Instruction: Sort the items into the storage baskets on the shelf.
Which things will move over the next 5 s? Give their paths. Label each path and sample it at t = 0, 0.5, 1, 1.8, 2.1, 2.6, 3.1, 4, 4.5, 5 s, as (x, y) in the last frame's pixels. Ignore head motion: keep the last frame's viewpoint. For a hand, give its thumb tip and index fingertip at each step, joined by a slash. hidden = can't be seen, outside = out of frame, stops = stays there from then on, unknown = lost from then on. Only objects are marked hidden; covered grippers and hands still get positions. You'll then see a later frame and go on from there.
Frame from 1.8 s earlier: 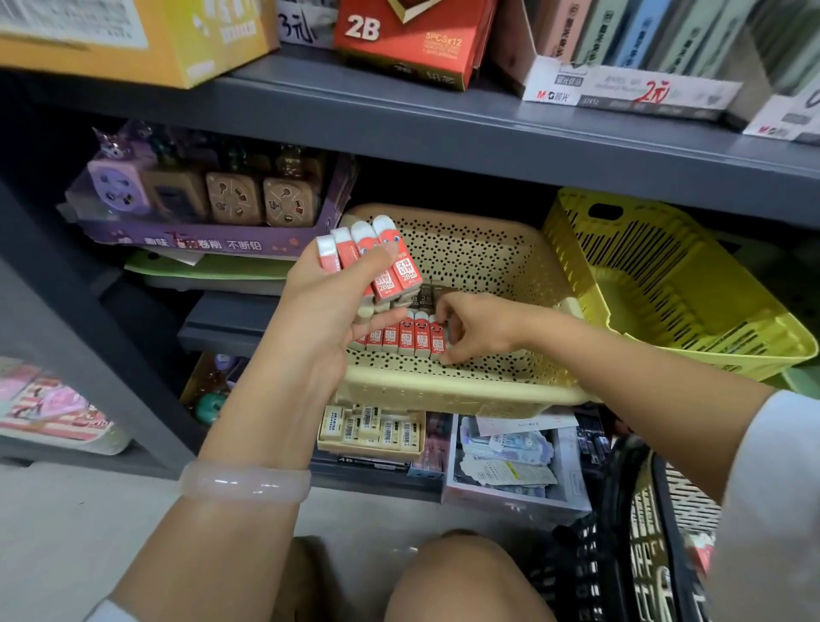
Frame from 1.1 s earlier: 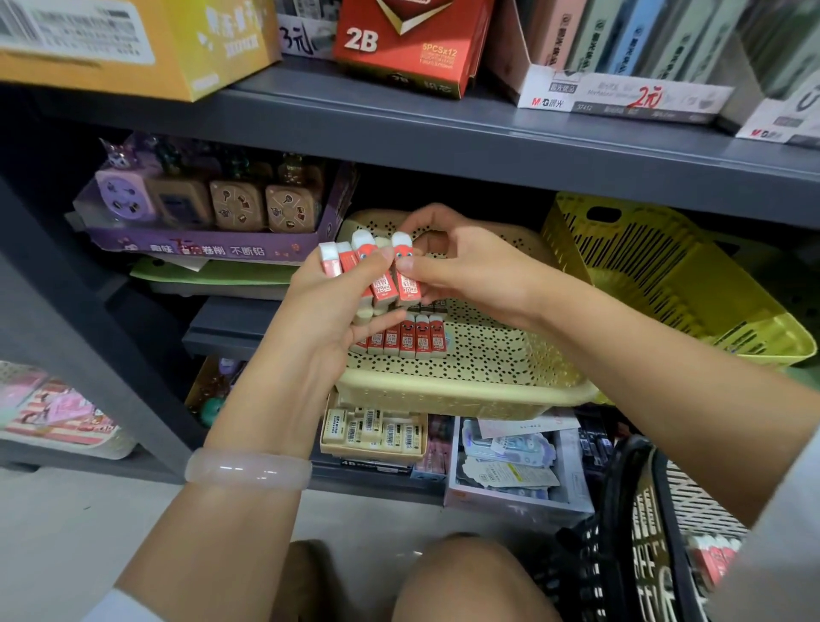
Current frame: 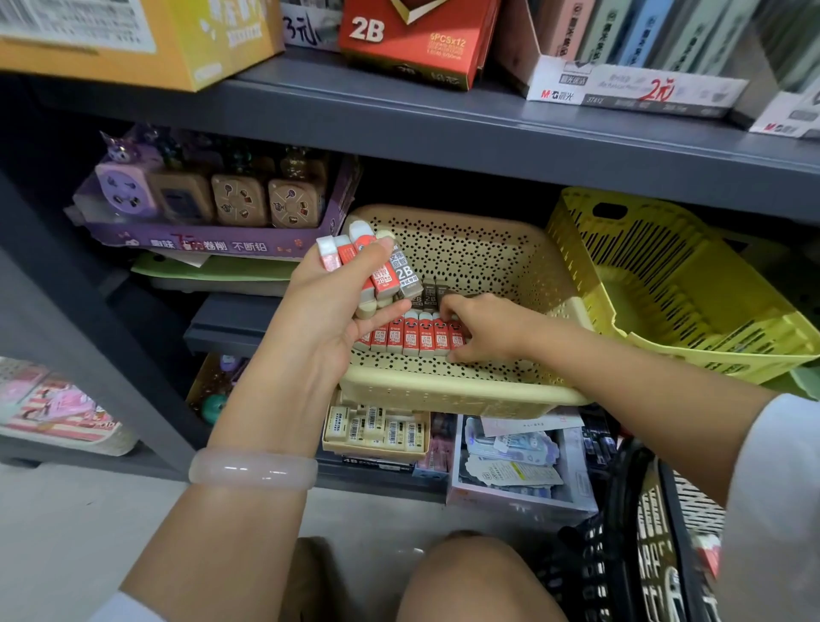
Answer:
black 2B eraser: (404, 271) (405, 271) (457, 292) stops
black 2B eraser: hidden hidden (396, 272) (394, 272) (439, 247) (470, 298) stops
red-sleeved eraser: (375, 260) (377, 263) (372, 258) (370, 260) (370, 261) (370, 259) (379, 265) (470, 336) stops
black 2B eraser: hidden hidden hidden hidden hidden hidden hidden (383, 277) (389, 275) (394, 262)
left hand: (392, 238)/(378, 237) (394, 241)/(382, 240) (387, 237)/(374, 240) (385, 236)/(378, 237) (385, 239)/(376, 245) (387, 239)/(375, 246) (377, 223)/(387, 241) (380, 255)/(375, 253) (392, 252)/(392, 253) (383, 246)/(387, 250)
right hand: (444, 357)/(439, 320) (389, 263)/(375, 244) (451, 289)/(449, 271) (387, 266)/(372, 244) (433, 239)/(432, 221) (471, 290)/(466, 275) (378, 255)/(356, 239) (469, 324)/(476, 325) (388, 266)/(374, 248) (393, 252)/(394, 229)

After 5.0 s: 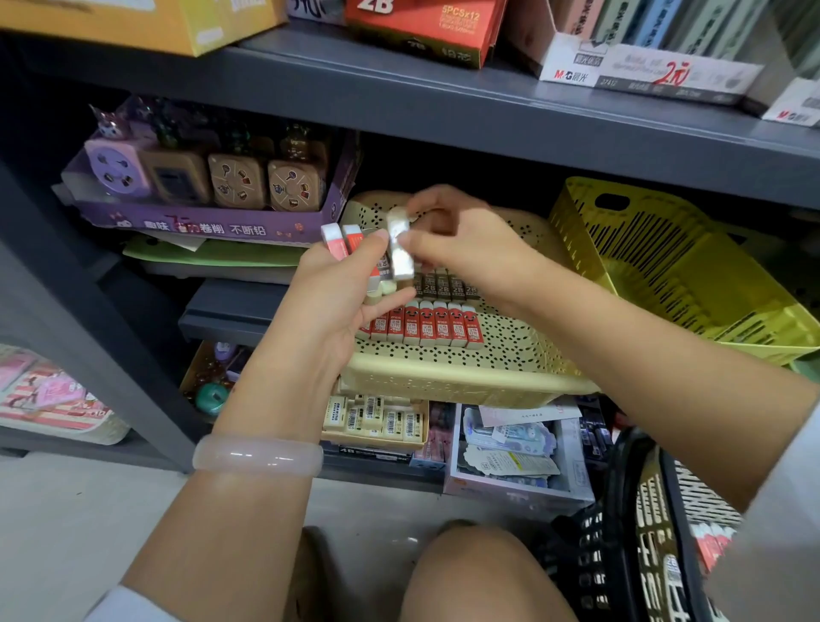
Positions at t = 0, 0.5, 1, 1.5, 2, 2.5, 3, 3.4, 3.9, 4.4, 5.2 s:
black 2B eraser: (400, 246) (484, 287) (483, 289) (485, 293) (485, 293) (485, 293) (485, 293) (485, 293) hidden hidden hidden
black 2B eraser: (386, 271) (383, 267) (385, 267) (386, 261) (459, 281) (500, 292) (497, 292) (501, 302) hidden hidden hidden
black 2B eraser: hidden (375, 290) (374, 289) (373, 290) (373, 286) (373, 287) (373, 287) (372, 285) (398, 273) (466, 278) (509, 291)
red-sleeved eraser: (356, 244) (358, 244) (358, 244) (358, 244) (358, 249) (359, 248) (359, 250) (357, 249) (356, 255) (407, 265) (386, 265)
red-sleeved eraser: (336, 244) (338, 243) (337, 243) (336, 243) (332, 242) (334, 241) (333, 242) (334, 244) (328, 245) (380, 245) (366, 246)
left hand: (387, 230)/(392, 234) (387, 236)/(386, 242) (386, 236)/(387, 240) (386, 236)/(393, 244) (375, 223)/(377, 239) (378, 225)/(377, 239) (378, 226)/(378, 238) (369, 219)/(376, 238) (362, 226)/(370, 239) (415, 235)/(416, 237) (390, 236)/(393, 237)
right hand: (398, 237)/(399, 213) (492, 270)/(494, 260) (476, 303)/(460, 265) (385, 241)/(370, 236) (483, 251)/(497, 244) (511, 283)/(507, 274) (486, 311)/(477, 278) (438, 258)/(434, 230) (389, 267)/(401, 255) (452, 271)/(442, 247) (511, 283)/(501, 275)

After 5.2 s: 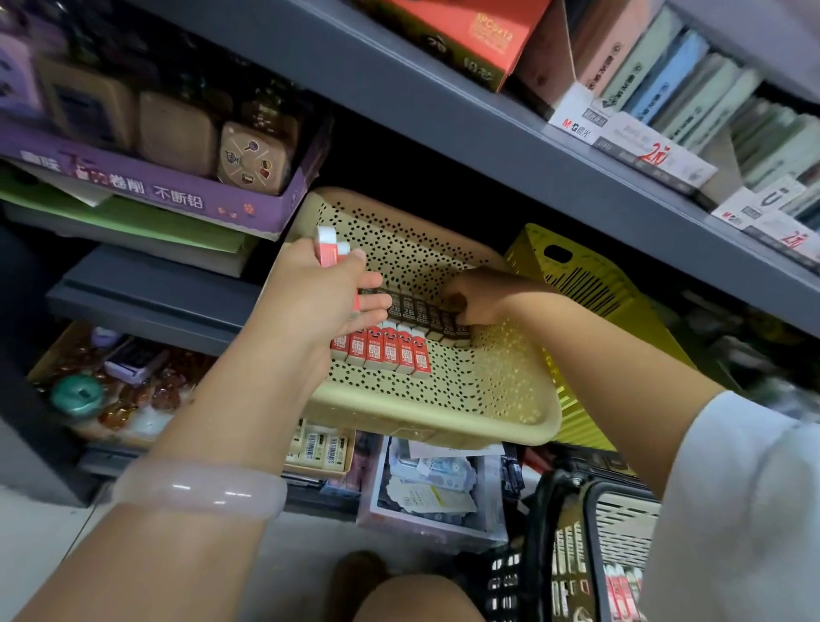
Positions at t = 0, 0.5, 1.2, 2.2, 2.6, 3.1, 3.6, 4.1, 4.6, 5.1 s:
red-sleeved eraser: (350, 276) (361, 287) (437, 356) (439, 358) (439, 358) (439, 358) (439, 358) (439, 358) (439, 358) hidden
red-sleeved eraser: (328, 249) (328, 251) (348, 257) (357, 265) (415, 265) (449, 364) (451, 363) (499, 399) (582, 462) hidden
left hand: (358, 243)/(361, 245) (357, 223)/(375, 256) (362, 260)/(371, 263) (377, 281)/(364, 258) (392, 283)/(379, 263) (375, 271)/(392, 265) (373, 265)/(391, 263) (426, 281)/(459, 279) (704, 566)/(739, 592) (605, 589)/(572, 559)
right hand: (462, 314)/(451, 303) (356, 269)/(339, 260) (423, 328)/(446, 342) (408, 321)/(421, 329) (420, 248)/(413, 248) (456, 348)/(450, 343) (442, 383)/(458, 363) (459, 366)/(460, 357) (649, 572)/(642, 570) (604, 603)/(594, 592)

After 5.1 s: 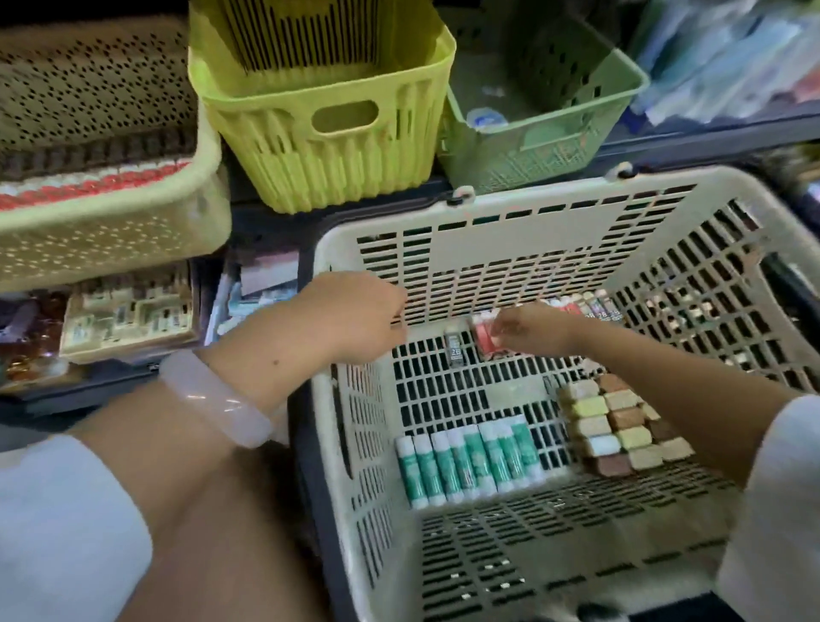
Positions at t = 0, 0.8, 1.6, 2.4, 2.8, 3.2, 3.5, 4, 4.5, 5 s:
red-sleeved eraser: hidden (524, 325) (528, 329) (528, 330) (528, 314) (529, 292) (530, 268) (249, 64) (85, 86) (179, 171)
red-sleeved eraser: hidden (512, 328) (515, 330) (516, 332) (514, 314) (510, 288) (507, 262) (237, 73) outside outside
red-sleeved eraser: hidden hidden hidden hidden (501, 326) (493, 318) (475, 284) (219, 144) outside outside
red-sleeved eraser: hidden hidden hidden hidden hidden hidden (454, 246) (154, 68) outside outside
left hand: (409, 318)/(391, 308) (473, 325)/(471, 334) (515, 319)/(485, 325) (513, 312)/(494, 320) (511, 300)/(506, 315) (517, 303)/(512, 306) (512, 266)/(509, 259) (253, 74)/(252, 59) outside outside
right hand: (494, 338)/(494, 334) (530, 309)/(514, 299) (528, 311)/(513, 299) (533, 310)/(515, 307) (520, 319)/(524, 330) (519, 287)/(508, 301) (509, 249)/(496, 234) (247, 52)/(231, 40) (81, 47)/(129, 61) (186, 132)/(192, 135)

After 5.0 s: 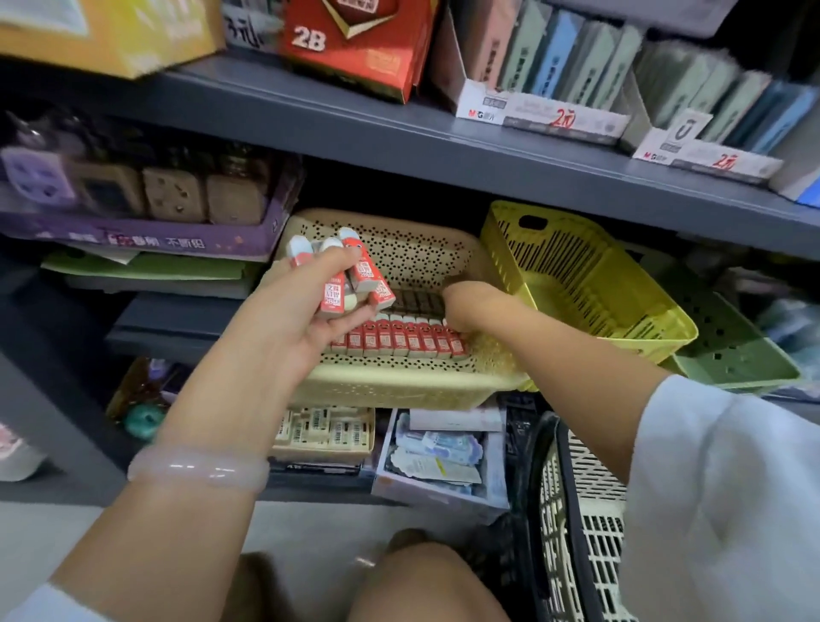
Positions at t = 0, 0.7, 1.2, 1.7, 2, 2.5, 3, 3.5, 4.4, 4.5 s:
red-sleeved eraser: (457, 341) (453, 340) (434, 336) stops
red-sleeved eraser: (381, 290) (348, 288) (317, 273) (310, 325) (296, 317) stops
red-sleeved eraser: (360, 259) (335, 258) (301, 252) (264, 251) (282, 257) (333, 304) (331, 323) (322, 327) stops
black 2B eraser: hidden hidden hidden hidden hidden (273, 273) (274, 276) (277, 273) (322, 284) (320, 285)
red-sleeved eraser: (333, 285) (305, 284) (273, 275) (234, 272) (252, 273) (254, 272) (255, 274) (258, 272) (240, 266) (242, 264)
red-sleeved eraser: (301, 253) (272, 253) (236, 243) (195, 241) (218, 242) (216, 243) (219, 245) (221, 242) (201, 239) (203, 237)
left hand: (361, 251)/(344, 249) (333, 247)/(321, 246) (300, 245)/(289, 240) (259, 242)/(249, 239) (279, 248)/(269, 241) (279, 242)/(271, 248) (281, 245)/(273, 245) (282, 240)/(278, 242) (254, 220)/(249, 236) (256, 217)/(250, 233)
right hand: (460, 312)/(446, 306) (440, 323)/(438, 313) (311, 254)/(303, 248) (318, 303)/(323, 303) (312, 251)/(303, 257) (328, 286)/(333, 293) (302, 347)/(309, 293) (308, 317)/(308, 281) (309, 264)/(323, 269) (307, 265)/(321, 273)

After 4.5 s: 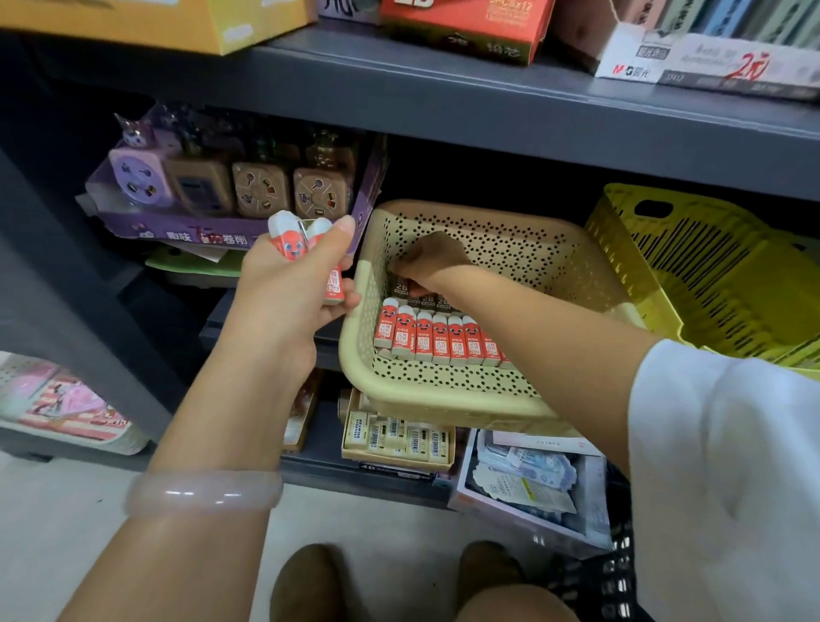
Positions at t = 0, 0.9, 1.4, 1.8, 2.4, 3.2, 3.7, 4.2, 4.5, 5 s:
red-sleeved eraser: (329, 267) (411, 248) (421, 329) stops
black 2B eraser: hidden (354, 262) (365, 265) (391, 247) (418, 284) stops
black 2B eraser: hidden (330, 234) (339, 238) (341, 240) (343, 240) (377, 246) (429, 286) stops
red-sleeved eraser: (290, 237) (315, 245) (321, 244) (319, 244) (318, 236) (344, 247) (339, 238) (387, 261) (447, 303) (437, 331)
left hand: (344, 214)/(338, 232) (352, 233)/(350, 250) (361, 236)/(369, 248) (358, 237)/(367, 244) (352, 229)/(360, 235) (385, 231)/(386, 249) (355, 223)/(354, 235) (379, 236)/(383, 241) (355, 234)/(375, 223) (354, 238)/(382, 229)
right hand: (388, 262)/(401, 270) (410, 225)/(407, 220) (435, 283)/(429, 281) (398, 228)/(394, 220) (413, 276)/(424, 290) (375, 227)/(367, 231) (429, 269)/(428, 268) (378, 264)/(364, 242) (439, 291)/(440, 279) (440, 314)/(436, 299)

